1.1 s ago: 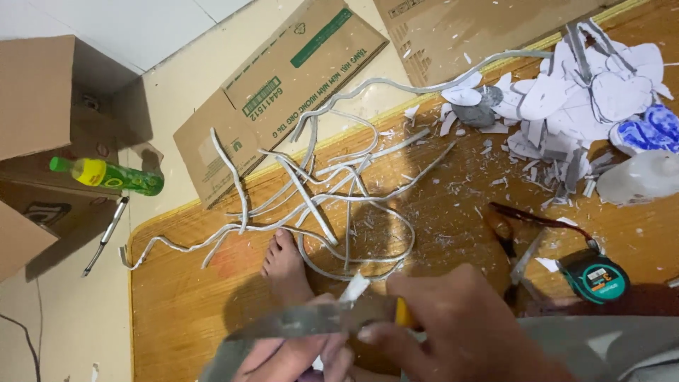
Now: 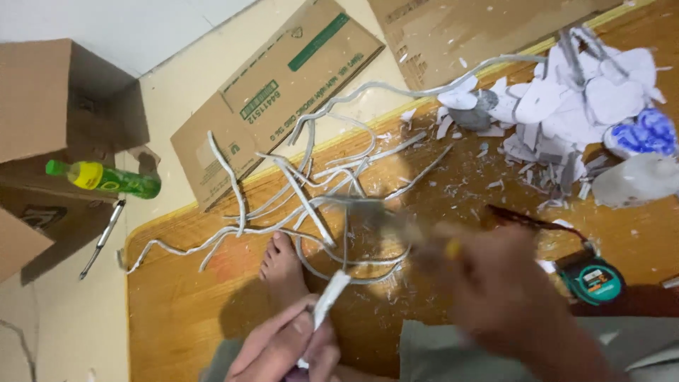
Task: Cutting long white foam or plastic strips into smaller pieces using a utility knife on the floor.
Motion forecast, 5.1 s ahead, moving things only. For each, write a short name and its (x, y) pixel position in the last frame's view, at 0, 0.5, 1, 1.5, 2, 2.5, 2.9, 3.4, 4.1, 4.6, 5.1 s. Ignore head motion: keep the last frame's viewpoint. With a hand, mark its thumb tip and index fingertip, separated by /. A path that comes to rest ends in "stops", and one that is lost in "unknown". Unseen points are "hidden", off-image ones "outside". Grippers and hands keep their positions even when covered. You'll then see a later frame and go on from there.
yellow-handled knife: (416, 233) (346, 310) (345, 313) (386, 252) (368, 304) (373, 309) (359, 325) (410, 231) (354, 324) (384, 299) (357, 322)
white foam strip: (321, 313) (329, 318) (327, 313) (332, 299) (344, 288) (343, 289) (355, 295) (357, 305) (351, 293) (351, 286) (356, 293)
left hand: (304, 326)/(324, 342) (321, 340)/(329, 304) (309, 326)/(337, 296) (320, 334)/(356, 320) (349, 326)/(367, 316) (335, 352)/(350, 327) (354, 347)/(360, 332) (305, 335)/(340, 339) (350, 342)/(348, 322) (343, 345)/(350, 330) (343, 348)/(351, 295)
right hand: (432, 262)/(448, 287) (359, 330)/(390, 315) (359, 329)/(377, 313) (403, 272)/(422, 301) (385, 317)/(412, 332) (392, 328)/(419, 320) (370, 342)/(414, 331) (423, 264)/(436, 280) (369, 340)/(406, 326) (402, 311)/(429, 320) (377, 336)/(411, 322)

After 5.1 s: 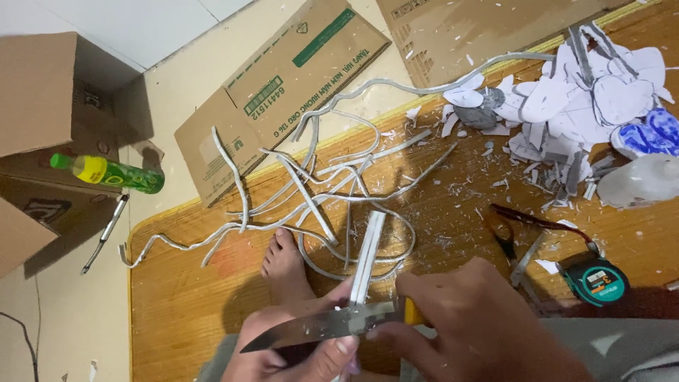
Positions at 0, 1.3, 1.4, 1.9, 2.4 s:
yellow-handled knife: (361, 319) (401, 273) (361, 315) (361, 310) (468, 205)
white foam strip: (360, 291) (343, 293) (353, 289) (358, 291) (344, 301)
left hand: (347, 346)/(355, 292) (335, 338)/(351, 289) (341, 344)/(360, 326) (342, 344)/(360, 302) (338, 358)/(352, 296)
right hand: (380, 333)/(414, 320) (412, 292)/(426, 298) (379, 328)/(416, 329) (379, 324)/(416, 319) (479, 228)/(492, 274)

